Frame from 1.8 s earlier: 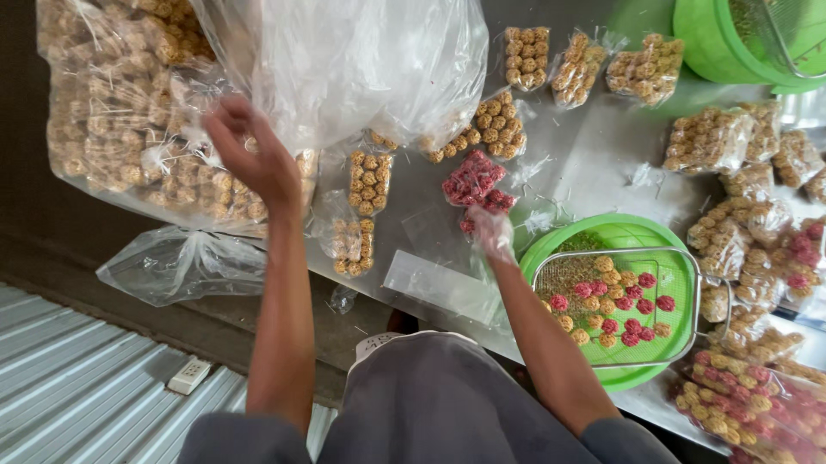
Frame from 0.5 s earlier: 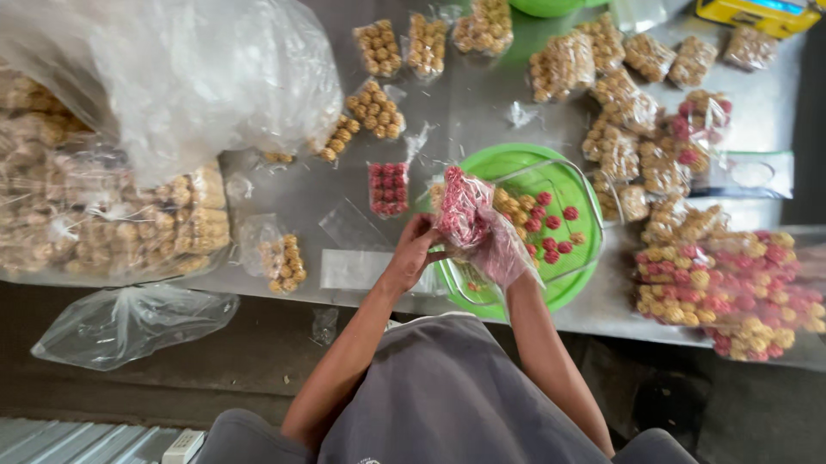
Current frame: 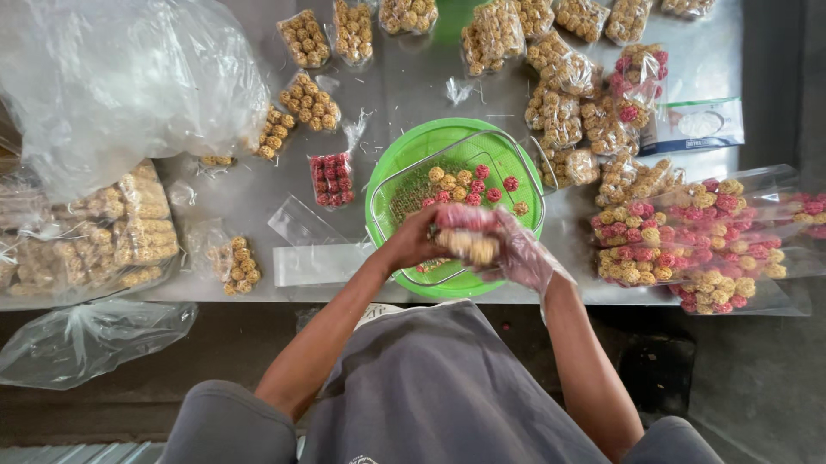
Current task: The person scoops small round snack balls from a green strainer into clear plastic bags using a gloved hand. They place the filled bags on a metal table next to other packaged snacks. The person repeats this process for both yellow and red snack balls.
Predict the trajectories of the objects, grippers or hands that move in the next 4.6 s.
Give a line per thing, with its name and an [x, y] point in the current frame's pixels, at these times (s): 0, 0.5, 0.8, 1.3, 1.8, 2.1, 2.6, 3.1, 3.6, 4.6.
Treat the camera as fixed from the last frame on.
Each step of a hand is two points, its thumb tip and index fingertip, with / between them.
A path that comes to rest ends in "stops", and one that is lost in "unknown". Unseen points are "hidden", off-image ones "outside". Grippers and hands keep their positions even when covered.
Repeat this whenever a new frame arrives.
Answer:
clear plastic bag for mixed snack balls: hidden hidden hidden hidden hidden hidden hidden hidden [342, 256] [418, 232]
small packet of red snack balls: [465, 217] [459, 207] [451, 209] [454, 223] [454, 223] [455, 240] [367, 233] [253, 169] stops
small packet of yellow snack balls: [467, 245] [461, 244] [452, 248] [450, 260] [446, 265] [441, 280] [375, 263] [292, 204] stops
left hand: [457, 253]/[460, 209] [459, 239]/[460, 229] [456, 238]/[455, 231] [447, 242]/[449, 242] [441, 237]/[444, 232] [443, 244]/[446, 243] [358, 225]/[361, 223] [304, 251]/[282, 244] [288, 252]/[283, 254] [389, 209]/[387, 185]
right hand: [498, 208]/[469, 234] [470, 241]/[462, 233] [465, 240]/[462, 238] [461, 243]/[458, 245] [465, 243]/[460, 237] [448, 242]/[444, 244] [490, 231]/[491, 231] [456, 252]/[460, 253] [442, 254]/[445, 252] [432, 206]/[431, 191]

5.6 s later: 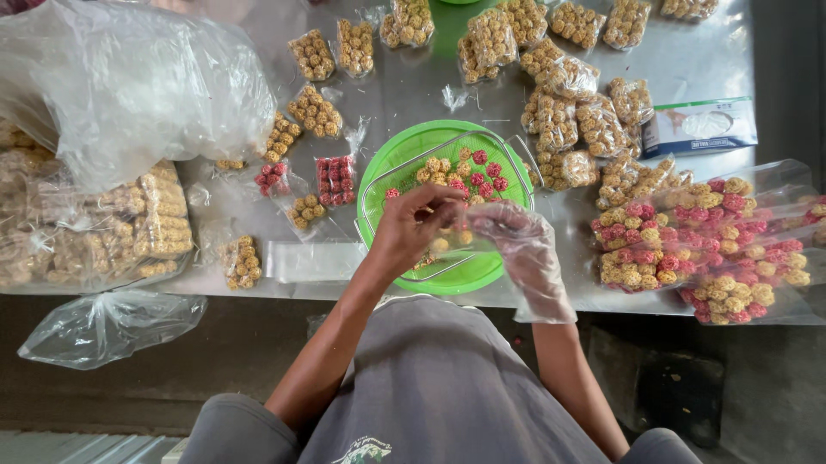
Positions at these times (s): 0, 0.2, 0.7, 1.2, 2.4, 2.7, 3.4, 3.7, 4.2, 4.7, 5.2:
clear plastic bag for mixed snack balls: [462, 229] [465, 229] [462, 223] [443, 216] [458, 212] [451, 224] [412, 223] [412, 221] [402, 218] [412, 219] [410, 217]
left hand: [454, 209]/[461, 192] [461, 212]/[465, 200] [453, 219]/[464, 209] [430, 208]/[438, 197] [433, 226]/[452, 182] [457, 290]/[492, 251] [399, 252]/[390, 185] [407, 245]/[394, 182] [421, 244]/[405, 180] [391, 238]/[382, 196] [387, 234]/[385, 185]
right hand: [485, 222]/[480, 208] [494, 216]/[486, 199] [466, 209]/[486, 175] [448, 213]/[447, 209] [431, 215]/[431, 213] [414, 228]/[415, 223] [456, 250]/[466, 200] [456, 237]/[463, 206] [413, 204]/[413, 186] [436, 202]/[429, 163] [435, 209]/[434, 183]

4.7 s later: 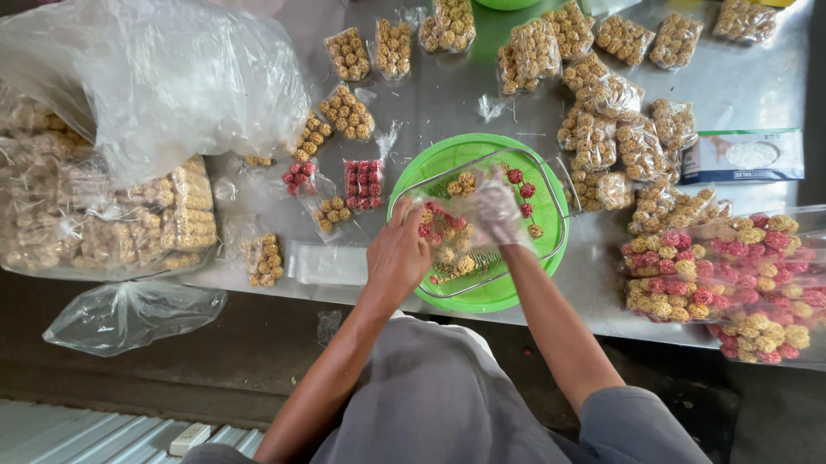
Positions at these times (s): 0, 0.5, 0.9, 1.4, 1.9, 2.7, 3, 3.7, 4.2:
clear plastic bag for mixed snack balls: [441, 227] [438, 224] [442, 220] [439, 215] [440, 213] [440, 200] [442, 211] [433, 207] [435, 206]
left hand: [422, 247]/[416, 204] [419, 244]/[421, 194] [432, 244]/[435, 191] [415, 227]/[414, 184] [438, 237]/[419, 187] [425, 220]/[424, 165] [429, 224]/[427, 175] [420, 220]/[413, 176] [427, 223]/[417, 180]
right hand: [465, 209]/[462, 170] [463, 216]/[464, 189] [454, 229]/[456, 185] [461, 252]/[474, 210] [459, 242]/[459, 229] [429, 219]/[433, 194] [445, 255]/[448, 235] [466, 240]/[476, 209] [464, 261]/[463, 242]

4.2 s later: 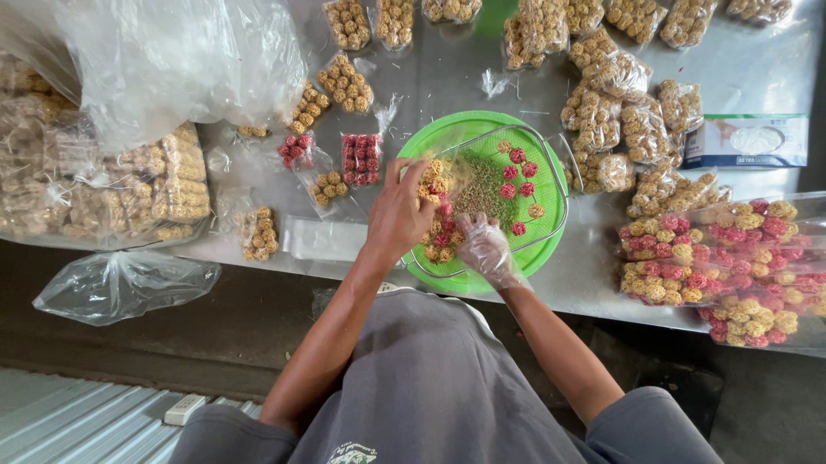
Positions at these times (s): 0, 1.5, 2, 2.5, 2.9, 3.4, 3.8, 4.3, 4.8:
clear plastic bag for mixed snack balls: [439, 186] [448, 177] [451, 185] [462, 202] [459, 206] [457, 198] stops
left hand: [430, 203]/[421, 158] [434, 197]/[430, 147] [444, 204]/[435, 154] [455, 219]/[465, 180] [438, 226]/[439, 179] [441, 225]/[434, 171] [426, 218]/[432, 173] [431, 219]/[428, 168] [436, 224]/[435, 173]
right hand: [465, 243]/[465, 224] [443, 238]/[433, 221] [471, 166]/[482, 131] [497, 169]/[516, 139] [500, 178]/[515, 158] [504, 145]/[497, 141] [462, 220]/[474, 200] [453, 258]/[457, 247] [502, 173]/[510, 152]

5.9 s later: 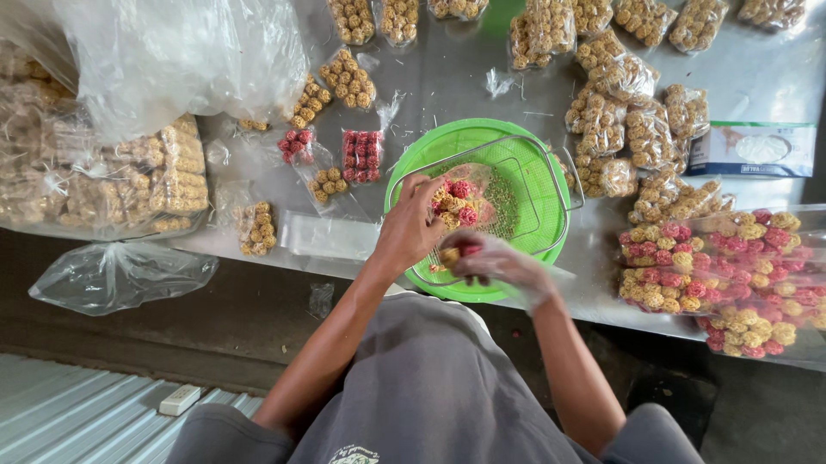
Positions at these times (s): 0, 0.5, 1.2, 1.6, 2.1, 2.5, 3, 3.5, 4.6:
clear plastic bag for mixed snack balls: [460, 201] [455, 189] [464, 193] [471, 200] [602, 110] [578, 86] stops
small packet of red snack balls: [296, 144] [296, 144] [296, 144] [296, 144] [296, 144] [296, 144] [296, 144] [294, 149] [455, 260]
small packet of yellow snack balls: [327, 183] [327, 183] [327, 183] [327, 183] [327, 183] [327, 183] [327, 183] [327, 183] [471, 249]
left hand: [437, 222]/[440, 177] [433, 207]/[430, 156] [447, 210]/[449, 154] [456, 211]/[457, 165] [390, 192]/[381, 170] [356, 217]/[348, 203] [319, 184]/[302, 190] [298, 173]/[304, 189] [472, 229]/[480, 239]
right hand: [461, 269]/[446, 248] [503, 154]/[505, 147] [488, 194]/[491, 181] [474, 229]/[479, 208] [644, 57]/[643, 66] [611, 57]/[616, 57] [425, 128]/[423, 125] [347, 166]/[349, 168] [483, 234]/[484, 233]

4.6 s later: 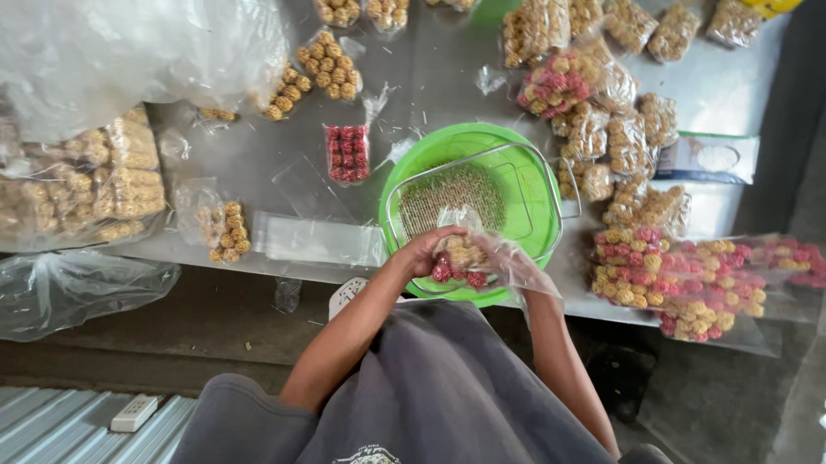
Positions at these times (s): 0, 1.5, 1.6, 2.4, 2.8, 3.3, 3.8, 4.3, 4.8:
small packet of red snack balls: [458, 268] [457, 271] [381, 215] hidden hidden hidden hidden hidden hidden
small packet of yellow snack balls: [462, 249] [466, 272] [407, 215] hidden hidden hidden hidden hidden hidden
small packet of red snack balls: [347, 152] [347, 152] [347, 152] [347, 152] [348, 136] [349, 122] [453, 216] [480, 262] [470, 251]
small packet of yellow snack balls: [225, 231] [225, 231] [225, 231] [225, 231] [225, 231] [214, 176] [376, 189] [434, 267] [429, 250]
left hand: [464, 229]/[470, 238] [444, 250]/[445, 243] [372, 207]/[369, 198] outside [224, 238]/[210, 235] [225, 194]/[206, 196] [377, 169]/[378, 164] [463, 230]/[464, 233] [439, 192]/[454, 221]
right hand: [480, 236]/[476, 233] [489, 252]/[485, 244] [479, 226]/[473, 221] [328, 163]/[339, 151] [325, 159]/[351, 117] [357, 120]/[346, 119] [471, 241]/[467, 221] [478, 267]/[461, 244] [467, 229]/[454, 228]

